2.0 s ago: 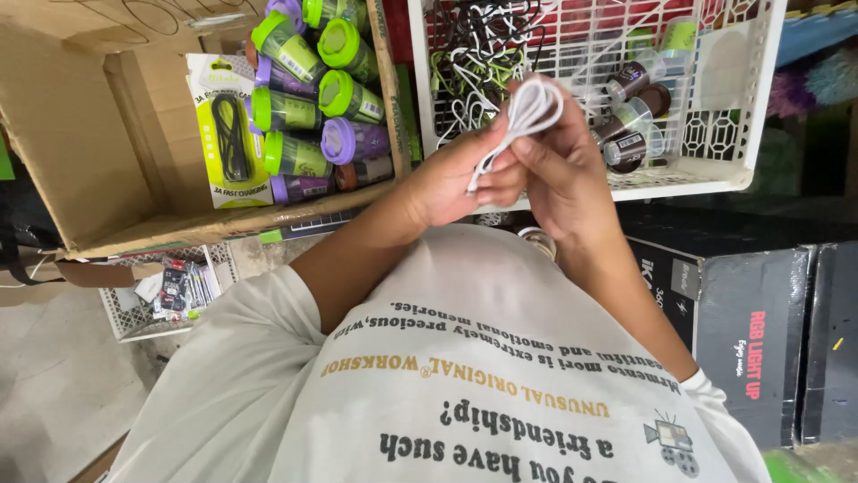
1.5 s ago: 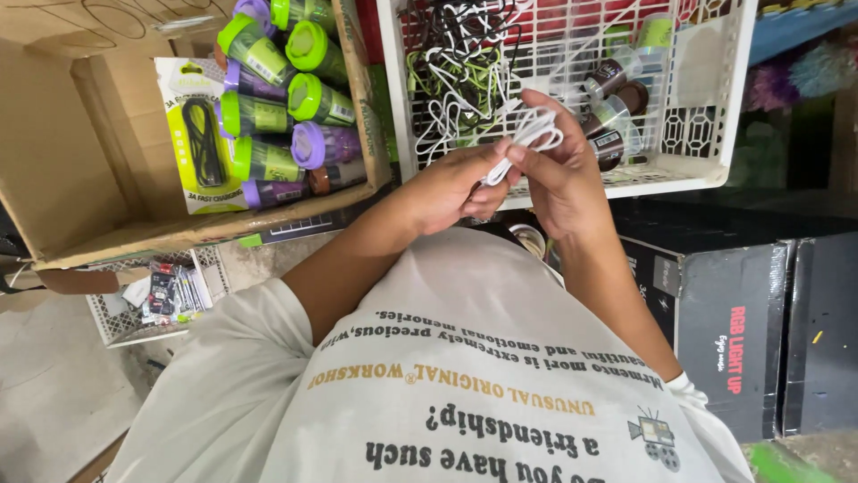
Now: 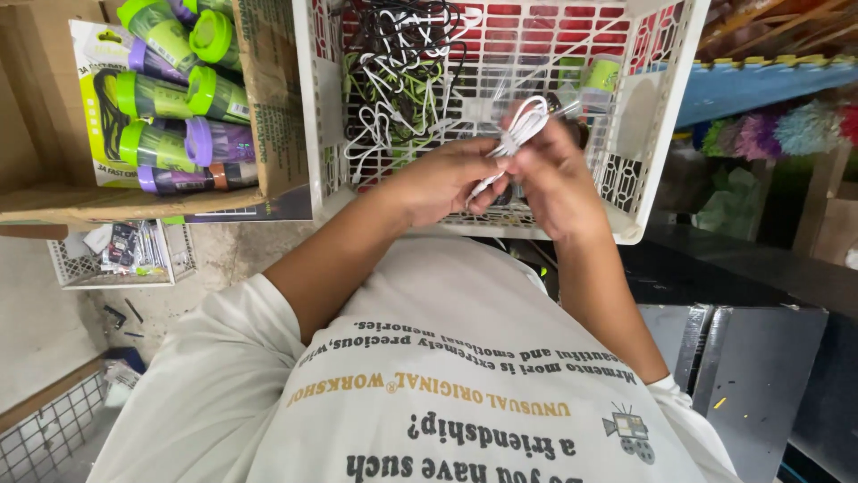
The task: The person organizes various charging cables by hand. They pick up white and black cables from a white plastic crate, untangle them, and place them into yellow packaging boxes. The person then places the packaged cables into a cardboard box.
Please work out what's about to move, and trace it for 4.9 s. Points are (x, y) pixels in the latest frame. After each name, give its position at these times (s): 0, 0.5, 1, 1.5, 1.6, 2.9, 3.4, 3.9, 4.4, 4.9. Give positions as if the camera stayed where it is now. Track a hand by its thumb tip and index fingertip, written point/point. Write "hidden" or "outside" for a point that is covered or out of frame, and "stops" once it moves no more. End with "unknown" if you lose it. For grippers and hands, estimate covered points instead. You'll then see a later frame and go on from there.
white charging cable: (516, 137) (593, 130) (586, 134) (495, 103) (481, 104) (434, 130) (402, 150) (410, 126) (419, 114) (367, 101)
clear plastic blister shell: hidden (500, 97) (494, 87) (488, 111) (475, 111) (434, 131) (404, 145) (405, 120) (418, 110) (361, 98)
left hand: (501, 165)/(512, 173) (490, 94)/(481, 84) (494, 110)/(464, 38) (455, 94)/(493, 105) (449, 105)/(479, 101) (391, 139)/(413, 114) (380, 145)/(407, 129) outside outside outside
right hand: (528, 143)/(521, 113) (596, 131)/(586, 126) (587, 133)/(578, 133) (486, 112)/(516, 86) (464, 116)/(495, 89) (470, 110)/(473, 99) (430, 168)/(404, 145) (452, 146)/(423, 120) (467, 141)/(438, 115) (419, 119)/(379, 97)

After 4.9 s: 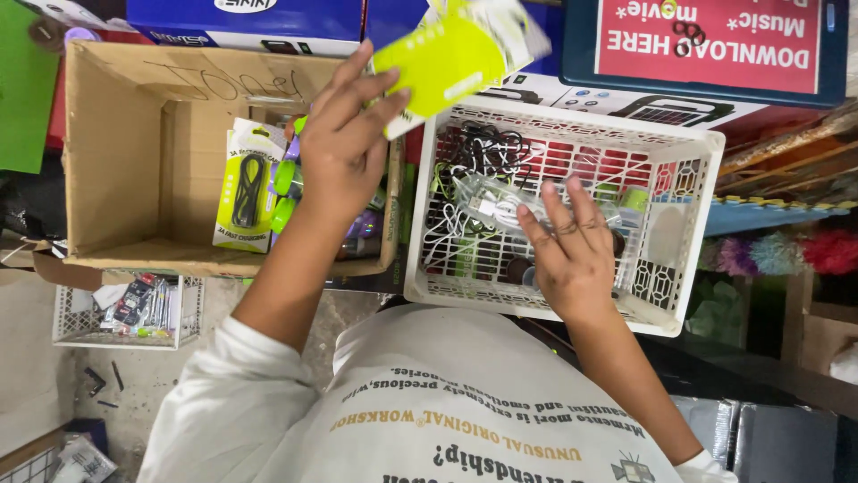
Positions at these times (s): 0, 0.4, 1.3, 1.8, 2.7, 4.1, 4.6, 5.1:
white charging cable: (507, 209) (502, 192) (489, 215) (490, 239) (482, 243) (460, 217) (470, 198) (437, 196)
clear plastic blister shell: (503, 207) (502, 191) (486, 214) (487, 236) (480, 240) (459, 213) (468, 194) (435, 192)
yellow and white packaging card: (449, 64) (443, 154) (384, 140) (402, 143) (433, 164) (433, 167) (460, 192) (422, 187)
left hand: (374, 117)/(403, 91) (366, 177)/(376, 170) (368, 140)/(383, 120) (392, 145)/(407, 101) (427, 162)/(458, 148) (401, 156)/(479, 171) (426, 194)/(500, 201) (406, 200)/(428, 178)
right hand: (544, 228)/(521, 209) (536, 203)/(513, 188) (520, 232)/(504, 215) (506, 262)/(497, 238) (493, 263)/(488, 250) (488, 256)/(491, 243) (499, 241)/(488, 225) (466, 249)/(457, 230)

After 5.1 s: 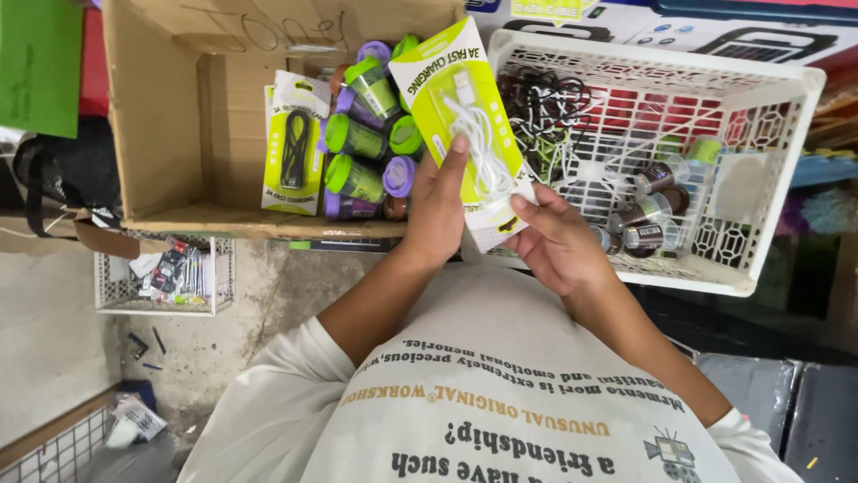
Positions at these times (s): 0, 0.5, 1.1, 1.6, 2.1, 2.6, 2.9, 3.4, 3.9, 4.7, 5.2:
white charging cable: (480, 145) (361, 147) (276, 136) (294, 154) stops
clear plastic blister shell: (477, 141) (361, 147) (276, 138) (294, 154) stops
yellow and white packaging card: (465, 134) (364, 126) (276, 136) (292, 147) stops
white charging cable: (496, 178) (496, 178) (496, 178) (496, 178) (496, 178) (596, 168) (638, 172) (644, 179) (640, 220) (631, 173) (573, 183)
left hand: (457, 144)/(477, 121) (302, 170)/(275, 120) (256, 162)/(237, 156) (273, 174)/(236, 164) (399, 148)/(380, 135) (549, 199)/(533, 119) (570, 221)/(576, 149) (559, 184)/(576, 168) (568, 231)/(590, 222) (508, 159)/(519, 155) (538, 200)/(560, 185)
right hand: (519, 199)/(506, 180) (401, 133)/(400, 124) (281, 172)/(251, 148) (379, 123)/(373, 101) (529, 185)/(534, 178) (635, 164)/(639, 161) (681, 167)/(681, 160) (694, 173)/(693, 173) (706, 201)/(690, 202) (680, 183)/(687, 180) (623, 180)/(640, 148)

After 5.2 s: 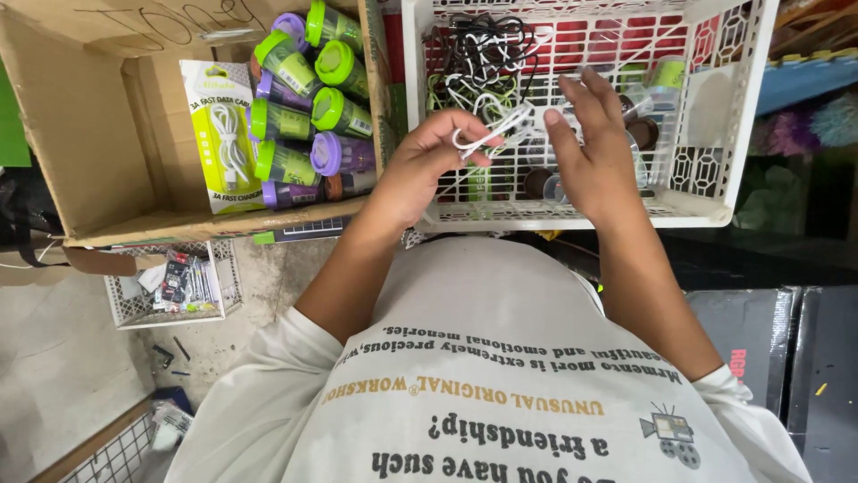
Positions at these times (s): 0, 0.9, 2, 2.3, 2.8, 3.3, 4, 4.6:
white charging cable: (493, 130) (506, 152) (451, 161) (473, 149) (480, 139) (478, 145) (443, 135) (447, 138)
left hand: (464, 155)/(483, 135) (509, 193)/(495, 152) (476, 144)/(443, 145) (470, 124)/(452, 138) (503, 150)/(478, 139) (499, 135)/(490, 126) (460, 104)/(455, 107) (448, 111)/(446, 112)
right hand: (551, 117)/(564, 78) (514, 145)/(507, 130) (482, 163)/(469, 149) (515, 136)/(511, 129) (523, 129)/(521, 123) (510, 142)/(505, 136) (486, 152)/(464, 175) (510, 125)/(492, 124)

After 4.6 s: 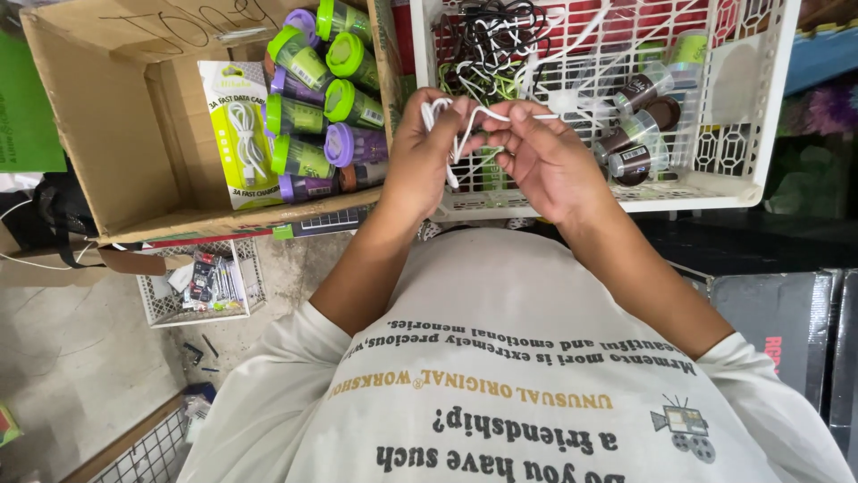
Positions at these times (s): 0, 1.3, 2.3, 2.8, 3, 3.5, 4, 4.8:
white charging cable: (456, 130) (436, 129) (473, 139) (471, 128) (472, 134) (488, 149) (498, 136) (468, 102)
left hand: (455, 102)/(454, 104) (429, 95)/(439, 106) (496, 135)/(496, 135) (486, 127)/(467, 124) (477, 113)/(478, 112) (513, 189)/(511, 105) (506, 171)/(506, 159) (477, 121)/(475, 122)
right hand: (519, 114)/(501, 113) (519, 141)/(498, 120) (509, 152)/(500, 110) (512, 141)/(506, 134) (501, 154)/(491, 143) (506, 150)/(485, 127) (502, 141)/(502, 126) (510, 150)/(510, 149)

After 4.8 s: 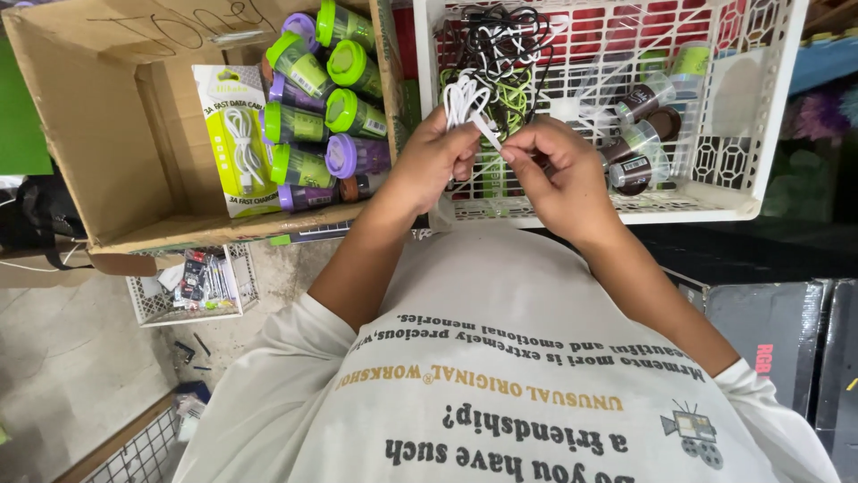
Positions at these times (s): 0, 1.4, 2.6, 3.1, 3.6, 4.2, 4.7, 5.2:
white charging cable: (468, 107) hidden (500, 138) (488, 138) (485, 139) (465, 146) (465, 163) (473, 176)
left hand: (476, 126)/(474, 127) (502, 213)/(499, 213) (495, 140)/(506, 146) (495, 147)/(516, 157) (489, 145)/(501, 153) (451, 142)/(479, 164) (442, 164)/(486, 146) (442, 170)/(507, 122)
right hand: (511, 155)/(511, 155) (491, 179)/(482, 176) (515, 169)/(522, 161) (505, 165)/(511, 150) (499, 166)/(498, 159) (477, 194)/(494, 193) (488, 184)/(512, 185) (489, 183)/(501, 129)

